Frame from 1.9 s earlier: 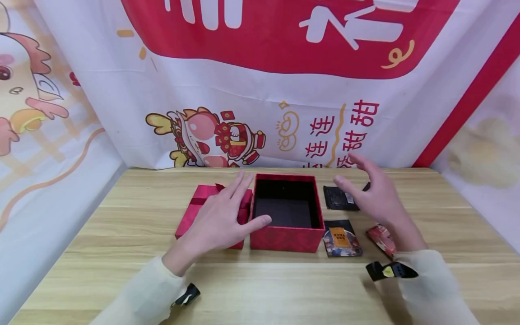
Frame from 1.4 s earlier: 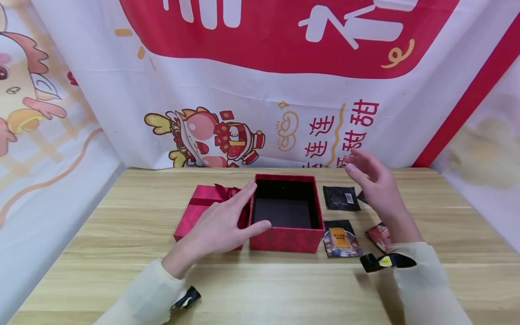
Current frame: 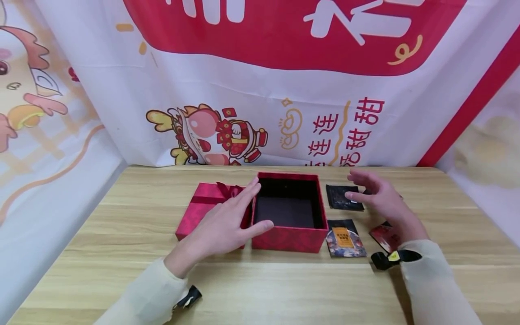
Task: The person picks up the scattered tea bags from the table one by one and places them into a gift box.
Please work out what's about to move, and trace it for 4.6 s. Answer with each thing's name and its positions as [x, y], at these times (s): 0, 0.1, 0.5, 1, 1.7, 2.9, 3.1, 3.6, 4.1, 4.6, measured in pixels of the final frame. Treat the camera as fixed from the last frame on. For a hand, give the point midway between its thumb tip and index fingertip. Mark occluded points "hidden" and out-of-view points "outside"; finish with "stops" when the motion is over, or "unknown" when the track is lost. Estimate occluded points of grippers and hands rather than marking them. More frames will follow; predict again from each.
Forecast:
black tea bag with barcode: [343, 198] [343, 198] [343, 198] [343, 197] [343, 196] [331, 174] [326, 175] [299, 185] [290, 195] [289, 202]
right hand: [343, 178] [343, 180] [340, 186] [337, 195] [336, 193] [326, 174] [319, 175] [296, 185] [287, 195] [285, 200]

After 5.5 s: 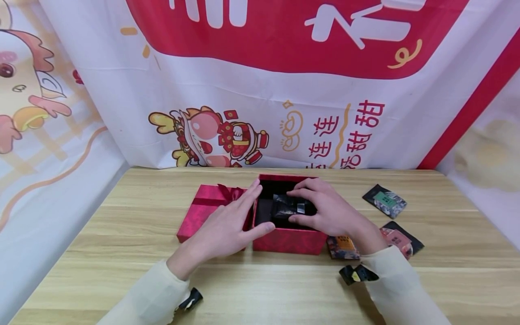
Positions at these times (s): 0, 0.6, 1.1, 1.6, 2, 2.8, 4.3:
black tea bag with barcode: [289, 208] [291, 218] stops
right hand: [285, 206] [287, 199] [317, 180] [351, 174] [368, 174] [383, 187] [375, 198]

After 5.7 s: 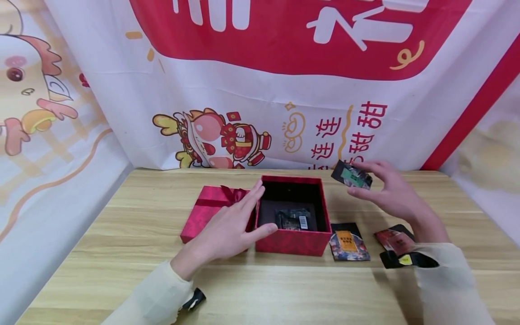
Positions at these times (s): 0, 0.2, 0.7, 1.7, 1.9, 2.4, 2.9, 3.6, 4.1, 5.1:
tea bag with green label: [352, 176] [344, 176] [325, 180] [293, 205] [293, 206] [293, 208] [295, 219] stops
right hand: [345, 177] [338, 176] [319, 180] [287, 205] [287, 206] [286, 210] [286, 209] [314, 181] [331, 189] [345, 230]

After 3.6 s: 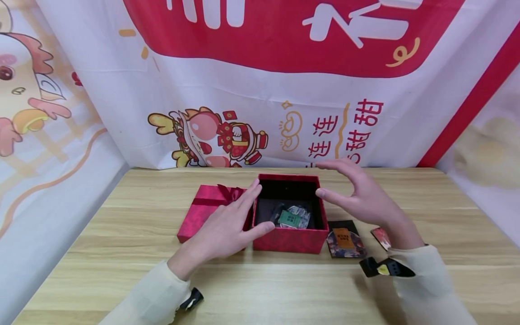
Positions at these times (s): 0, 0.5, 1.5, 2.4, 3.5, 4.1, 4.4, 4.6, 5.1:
tea bag with orange label: [345, 239] [345, 239] [345, 239] [343, 239] [345, 236] [351, 221] [354, 213] [351, 207] [325, 197]
right hand: [311, 179] [328, 187] [342, 228] [336, 237] [338, 236] [346, 221] [348, 214] [346, 207] [321, 196]

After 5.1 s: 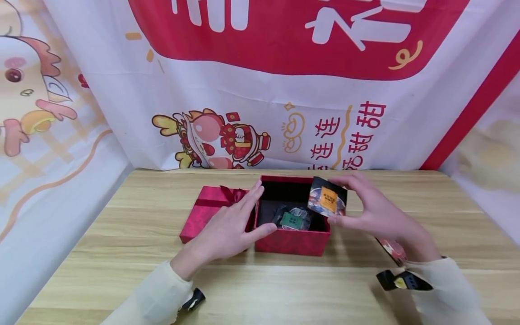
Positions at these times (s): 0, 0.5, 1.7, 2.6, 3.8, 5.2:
tea bag with orange label: [327, 199] [299, 201] [293, 208] [292, 214] [292, 218] [292, 218]
right hand: [323, 198] [296, 199] [291, 205] [290, 208] [354, 194] [390, 231]

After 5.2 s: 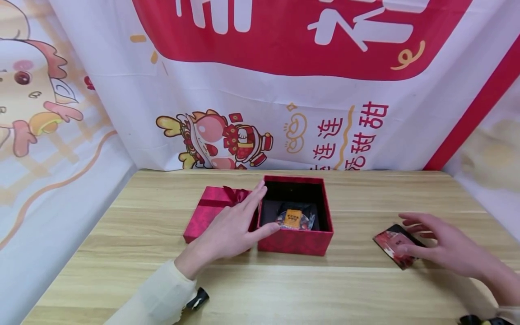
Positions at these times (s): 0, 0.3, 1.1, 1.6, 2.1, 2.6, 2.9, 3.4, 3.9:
tea bag with red label: [397, 246] [397, 246] [393, 242] [391, 232] [375, 219] [358, 199] [340, 192] [313, 185] [298, 198]
right hand: [393, 231] [395, 239] [386, 243] [382, 233] [371, 219] [353, 200] [335, 192] [306, 187] [293, 197]

